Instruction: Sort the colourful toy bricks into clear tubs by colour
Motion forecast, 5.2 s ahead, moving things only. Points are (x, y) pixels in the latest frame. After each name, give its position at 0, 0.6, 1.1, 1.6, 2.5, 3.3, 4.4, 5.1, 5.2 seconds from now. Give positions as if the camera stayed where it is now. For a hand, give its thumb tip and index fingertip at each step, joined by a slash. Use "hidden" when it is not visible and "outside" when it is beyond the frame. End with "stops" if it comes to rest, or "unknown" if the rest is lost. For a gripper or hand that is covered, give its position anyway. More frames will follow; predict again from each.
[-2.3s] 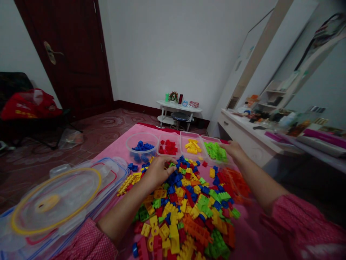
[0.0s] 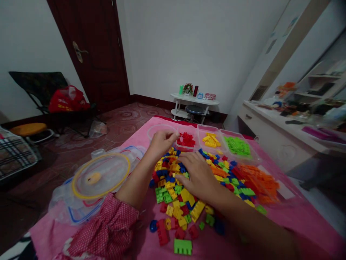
pile of mixed toy bricks: (192, 191) (196, 186) (189, 190) (187, 186) (193, 195) stops
handful of blue bricks: hidden hidden hidden hidden (196, 166) (194, 169) (197, 164) (195, 162) (192, 159)
left hand: (180, 135)/(178, 141) (162, 123)/(165, 127) (161, 126)/(163, 129) (167, 129)/(169, 134) (195, 162)/(195, 161) (190, 165)/(188, 159) (197, 148)/(193, 153) (196, 146)/(202, 155) (194, 144)/(199, 149)
right hand: (177, 176)/(179, 162) (149, 177)/(155, 164) (158, 159)/(152, 155) (152, 160)/(152, 158) (205, 160)/(204, 155) (199, 171)/(196, 165) (207, 166)/(203, 166) (199, 160)/(199, 150) (203, 156)/(203, 148)

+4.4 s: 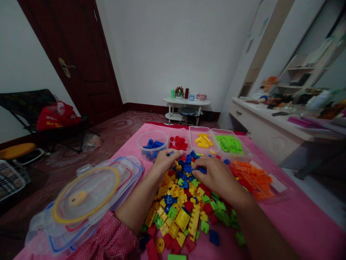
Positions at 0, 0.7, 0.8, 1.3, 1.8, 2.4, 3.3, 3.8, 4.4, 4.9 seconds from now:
handful of blue bricks: (185, 169) (183, 167) (180, 164) (158, 142) hidden hidden hidden hidden hidden hidden
orange brick: hidden hidden hidden hidden hidden hidden hidden (209, 174) (207, 172) (221, 165)
left hand: (184, 152)/(181, 157) (183, 150)/(190, 159) (181, 149)/(186, 153) (167, 140)/(163, 138) (171, 176)/(175, 174) (175, 174)/(174, 173) (195, 162)/(197, 165) unknown
right hand: (196, 170)/(192, 170) (185, 164)/(183, 154) (188, 161)/(187, 152) (194, 160)/(190, 158) (198, 165)/(194, 164) (206, 189)/(200, 185) (211, 176)/(214, 175) (208, 156)/(206, 156) (210, 176)/(209, 169) (217, 169)/(216, 169)

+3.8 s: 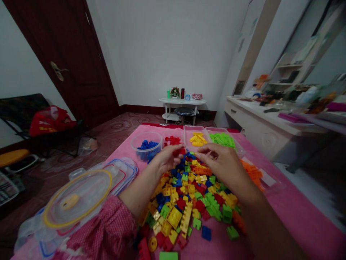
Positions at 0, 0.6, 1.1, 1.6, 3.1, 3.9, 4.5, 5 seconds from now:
orange brick: (199, 171) (200, 170) (213, 163) hidden hidden hidden hidden hidden
few red bricks: hidden hidden hidden hidden (207, 172) (190, 164) (180, 143) hidden
right hand: (198, 155)/(197, 154) (203, 174)/(202, 167) (209, 167)/(208, 167) unknown

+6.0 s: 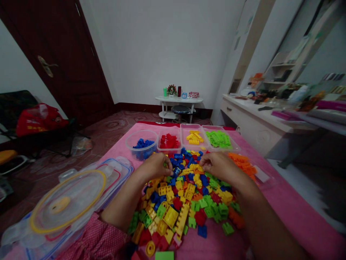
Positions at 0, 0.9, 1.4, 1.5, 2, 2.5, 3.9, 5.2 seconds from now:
pile of mixed toy bricks: (181, 197) (181, 197) (181, 197) (181, 197) (181, 197) (181, 197) (181, 196) (173, 192)
handful of green bricks: (166, 165) (164, 157) (171, 154) (179, 156) (190, 160) (221, 134) hidden hidden
left hand: (173, 174)/(172, 172) (173, 161)/(170, 164) (172, 139)/(180, 145) (173, 139)/(185, 147) (197, 160)/(200, 166) (169, 142)/(171, 141) (161, 167)/(166, 164) (150, 148)/(150, 149)
right hand: (207, 167)/(201, 167) (189, 175)/(185, 170) (183, 163)/(178, 153) (181, 163)/(178, 152) (182, 164)/(181, 156) (214, 124)/(216, 127) (156, 259)/(147, 246) (169, 173)/(172, 171)

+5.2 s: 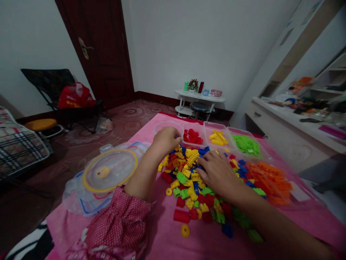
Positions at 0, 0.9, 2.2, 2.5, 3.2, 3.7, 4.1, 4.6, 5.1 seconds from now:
pile of mixed toy bricks: (200, 186) (218, 188) stops
handful of blue bricks: hidden (207, 155) (210, 152) (177, 134) hidden hidden hidden hidden hidden
few yellow bricks: hidden hidden hidden hidden (220, 161) (218, 160) (218, 164) (230, 141) hidden
left hand: (182, 140)/(181, 141) (198, 162)/(200, 165) (207, 143)/(213, 150) (184, 130)/(181, 124) (201, 167)/(201, 167) (212, 162)/(207, 163) (224, 159)/(213, 155) (194, 144)/(194, 145) (195, 153)/(196, 145)
right hand: (198, 168)/(199, 166) (219, 160)/(214, 150) (221, 157)/(219, 147) (219, 160)/(215, 152) (222, 155)/(217, 153) (221, 156)/(217, 151) (217, 159)/(213, 154) (226, 150)/(230, 155) (210, 162)/(207, 151)

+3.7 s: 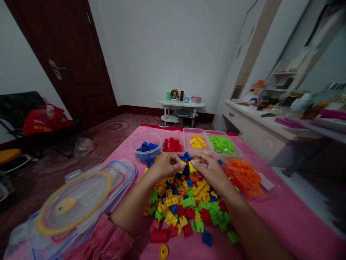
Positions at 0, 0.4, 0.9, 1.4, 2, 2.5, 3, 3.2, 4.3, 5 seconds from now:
few yellow bricks: (190, 166) (190, 170) (200, 145) hidden hidden hidden hidden hidden hidden hidden
few yellow bricks: hidden hidden hidden (189, 165) (193, 163) (189, 163) (206, 149) hidden hidden hidden
handful of yellow bricks: hidden hidden hidden hidden hidden hidden hidden hidden (188, 180) (169, 155)
left hand: (185, 169)/(181, 171) (193, 165)/(186, 162) (169, 153)/(169, 154) (172, 162)/(173, 154) (170, 163)/(172, 159) (187, 163)/(185, 157) (185, 166)/(186, 164) (188, 169)/(189, 166) (188, 188)/(197, 175) (176, 160)/(175, 156)
right hand: (191, 162)/(190, 157) (187, 166)/(186, 161) (198, 154)/(203, 159) (187, 169)/(183, 158) (187, 165)/(185, 160) (184, 165)/(184, 161) (200, 153)/(201, 148) (208, 142)/(212, 132) (208, 208)/(207, 184) (190, 186)/(185, 180)

